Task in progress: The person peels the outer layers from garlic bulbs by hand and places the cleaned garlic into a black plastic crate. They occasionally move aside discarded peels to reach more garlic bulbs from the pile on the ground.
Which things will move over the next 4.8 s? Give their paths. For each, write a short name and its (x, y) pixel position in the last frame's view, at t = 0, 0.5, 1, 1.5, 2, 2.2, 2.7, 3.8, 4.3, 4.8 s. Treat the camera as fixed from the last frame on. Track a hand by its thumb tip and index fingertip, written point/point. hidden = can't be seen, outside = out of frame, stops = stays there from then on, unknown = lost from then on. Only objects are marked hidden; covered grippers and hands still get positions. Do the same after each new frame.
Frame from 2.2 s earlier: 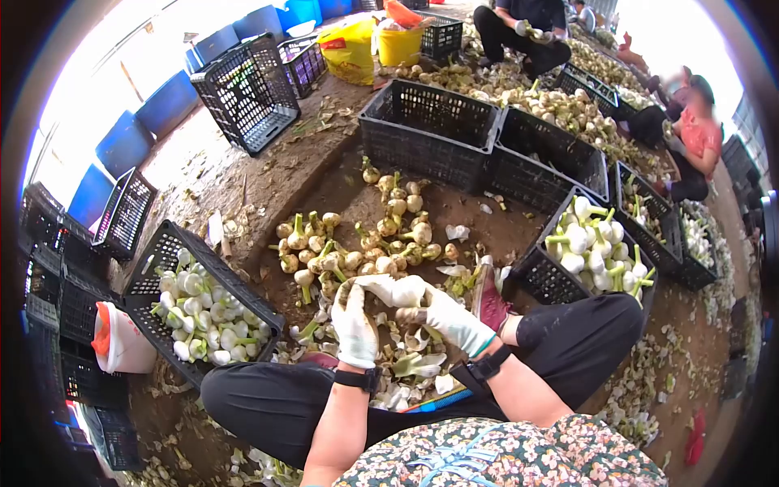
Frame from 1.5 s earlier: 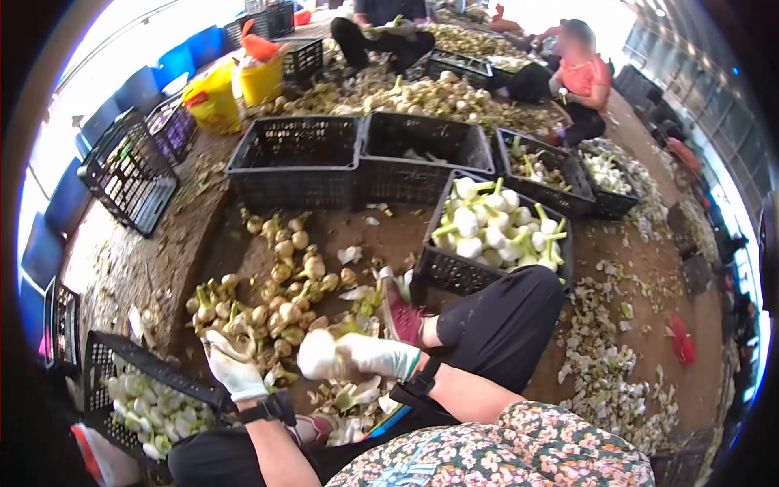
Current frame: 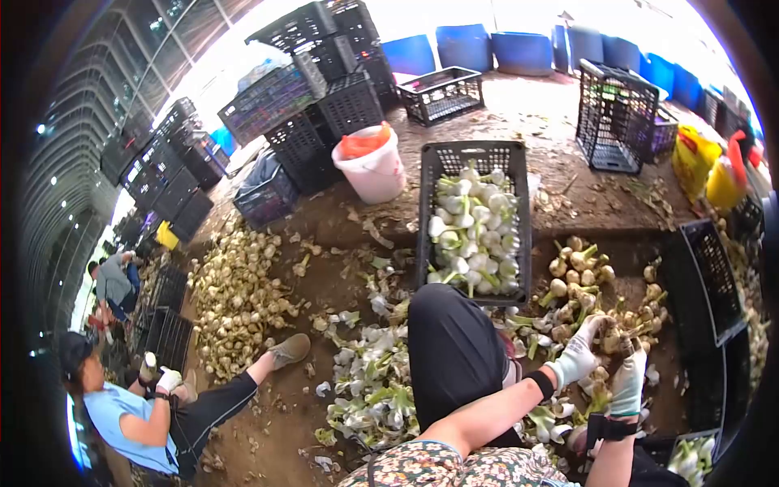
garlic bulb: (612, 337) (610, 337) (625, 344) (635, 361) (642, 368) (641, 366) (654, 359) hidden hidden hidden
left hand: (607, 358)/(610, 316) (611, 341)/(612, 327) (624, 343)/(625, 336) (634, 381)/(641, 343) (631, 363)/(638, 351) (633, 347)/(634, 346) (621, 325)/(627, 314) (596, 387)/(599, 381) (584, 359)/(580, 344) (606, 336)/(601, 309)
right hand: (626, 343)/(627, 328) (629, 353)/(630, 336) (635, 355)/(639, 347) (642, 374)/(641, 370) (643, 375)/(649, 359) stops

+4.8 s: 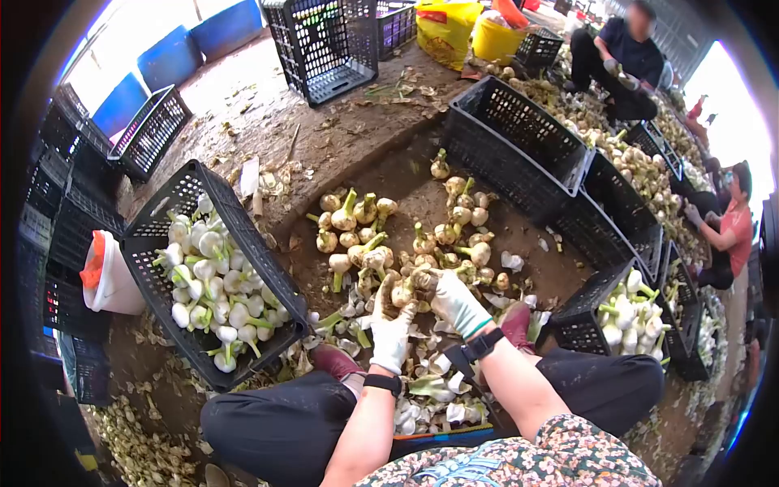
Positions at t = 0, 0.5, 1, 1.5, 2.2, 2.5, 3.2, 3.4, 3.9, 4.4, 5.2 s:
garlic bulb: (405, 293) (446, 326) (451, 349) (457, 372) (481, 355) (482, 354) (468, 353) (481, 338) (286, 305) hidden hidden
garlic bulb: hidden hidden hidden hidden hidden hidden hidden hidden (448, 297) (407, 311) (431, 337)
left hand: (417, 305)/(391, 277) (460, 340)/(440, 305) (463, 365)/(445, 325) (465, 392)/(457, 342) (461, 363)/(461, 348) (462, 363)/(463, 354) (432, 342)/(442, 333) (367, 319)/(380, 309) (274, 298)/(283, 290) (416, 329)/(400, 293) (453, 364)/(427, 316)
right hand: (417, 273)/(408, 270) (452, 322)/(449, 310) (469, 344)/(472, 334) (490, 315)/(481, 309) (489, 366)/(482, 330) (486, 365)/(482, 331) (501, 368)/(472, 334) (501, 357)/(479, 342) (444, 301)/(442, 297) (433, 296)/(429, 295) (443, 339)/(439, 311)

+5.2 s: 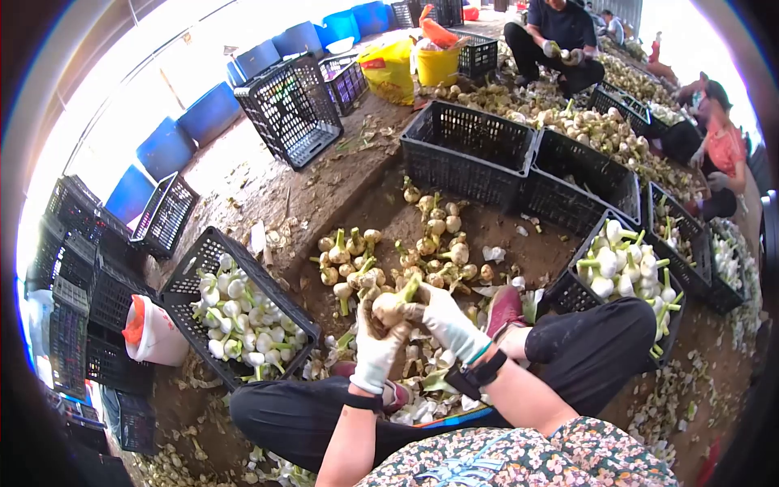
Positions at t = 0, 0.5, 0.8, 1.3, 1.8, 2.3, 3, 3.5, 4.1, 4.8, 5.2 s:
garlic bulb: (389, 308) (390, 309) (391, 312) (395, 319) (414, 304) (412, 302) (411, 316) (535, 269) stops
garlic bulb: hidden hidden hidden hidden hidden hidden hidden (408, 282) (448, 287) (431, 304) (416, 308)
left hand: (405, 321)/(381, 291) (410, 321)/(372, 293) (371, 311)/(388, 302) (387, 334)/(382, 300) (396, 312)/(393, 301) (359, 308)/(368, 299) (400, 305)/(399, 299) (417, 291)/(399, 273) (458, 312)/(437, 251) (441, 315)/(419, 282) (407, 317)/(410, 284)
right hand: (400, 308)/(398, 290) (404, 303)/(399, 290) (413, 310)/(403, 293) (428, 311)/(428, 289) (409, 308)/(408, 288) (413, 311)/(403, 304) (419, 288)/(406, 289) (523, 265)/(519, 271) (446, 274)/(449, 267) (454, 306)/(451, 288) (476, 292)/(471, 284)

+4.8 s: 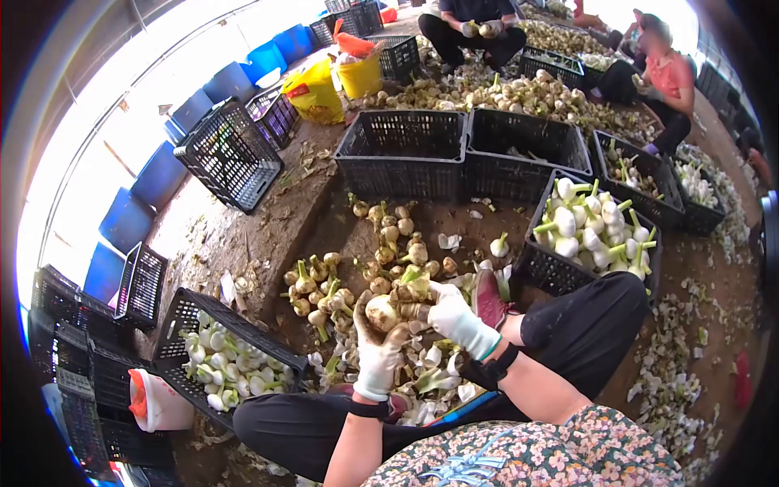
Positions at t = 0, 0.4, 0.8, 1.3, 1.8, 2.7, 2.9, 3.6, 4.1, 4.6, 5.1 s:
garlic bulb: (383, 312) (374, 319) (372, 327) (375, 315) (375, 319) (374, 322) (371, 321) (368, 312) (371, 320) (389, 306) (458, 280)
left hand: (392, 320)/(367, 294) (361, 330)/(360, 298) (392, 346)/(361, 300) (389, 328)/(356, 301) (380, 324)/(362, 311) (379, 325)/(367, 312) (374, 322)/(357, 308) (365, 315)/(353, 298) (360, 316)/(351, 304) (364, 305)/(363, 290) (439, 310)/(444, 301)
right hand: (408, 308)/(401, 291) (431, 288)/(426, 282) (395, 322)/(385, 308) (397, 311)/(400, 299) (402, 324)/(399, 309) (395, 324)/(392, 309) (391, 326)/(388, 309) (387, 314)/(385, 299) (393, 313)/(395, 304) (404, 314)/(388, 280) (450, 289)/(453, 268)

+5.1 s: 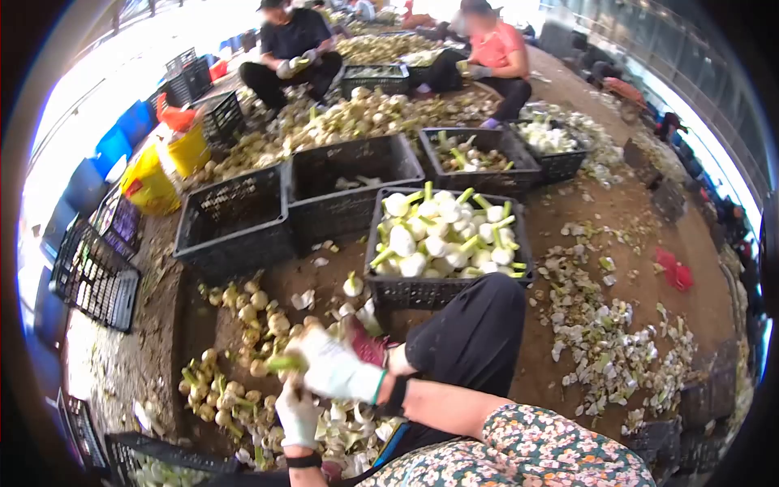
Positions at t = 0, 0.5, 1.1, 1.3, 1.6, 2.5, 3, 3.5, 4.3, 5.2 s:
garlic bulb: (353, 286) (353, 286) (342, 289) (338, 244) (427, 230) hidden hidden hidden hidden hidden
garlic bulb: (301, 357) (374, 227) hidden hidden hidden hidden hidden hidden hidden hidden
garlic bulb: hidden hidden hidden (269, 364) (271, 362) (236, 431) (232, 438) (230, 435) (236, 427) (256, 432)
left hand: (304, 385)/(305, 375) (312, 401)/(289, 385) (304, 391)/(287, 383) (277, 364)/(263, 362) (282, 360)/(265, 359) (261, 428)/(225, 418) (253, 442)/(218, 430) (250, 442)/(217, 425) (233, 439)/(221, 418) (252, 439)/(241, 419)
right hand: (297, 369)/(291, 347) (353, 238)/(354, 231) (337, 285)/(343, 282) (347, 242)/(343, 240) (431, 236)/(435, 221) (234, 418)/(227, 412) (232, 432)/(224, 424) (229, 435)/(219, 425) (250, 414)/(234, 407) (263, 399)/(259, 397)

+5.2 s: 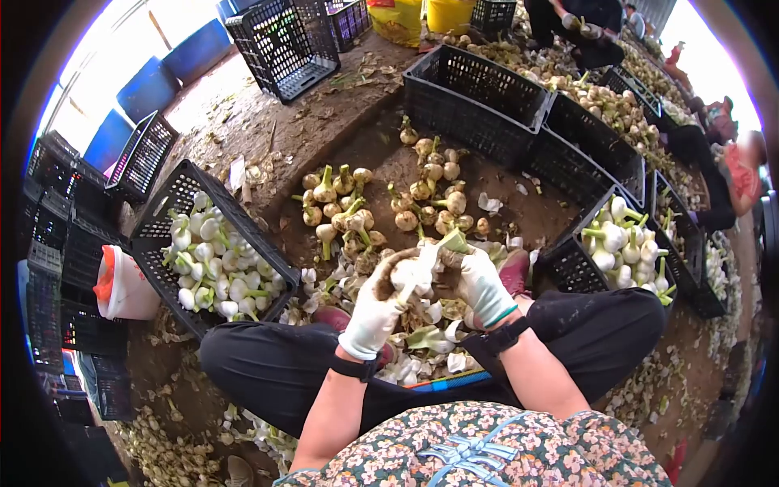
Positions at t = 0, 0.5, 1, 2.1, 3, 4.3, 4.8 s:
garlic bulb: (409, 275) (409, 259) (440, 250) (433, 271) (459, 248) (427, 263) (447, 252)
left hand: (418, 280)/(416, 252) (414, 276)/(398, 233) (420, 262)/(421, 246) (425, 263)/(427, 255) (443, 265)/(437, 249) (420, 263)/(418, 251) (406, 272)/(396, 237)
right hand: (442, 252)/(435, 246) (447, 251)/(426, 240) (465, 241)/(442, 232) (422, 283)/(426, 241) (483, 242)/(454, 237) (425, 292)/(425, 240) (474, 245)/(444, 241)

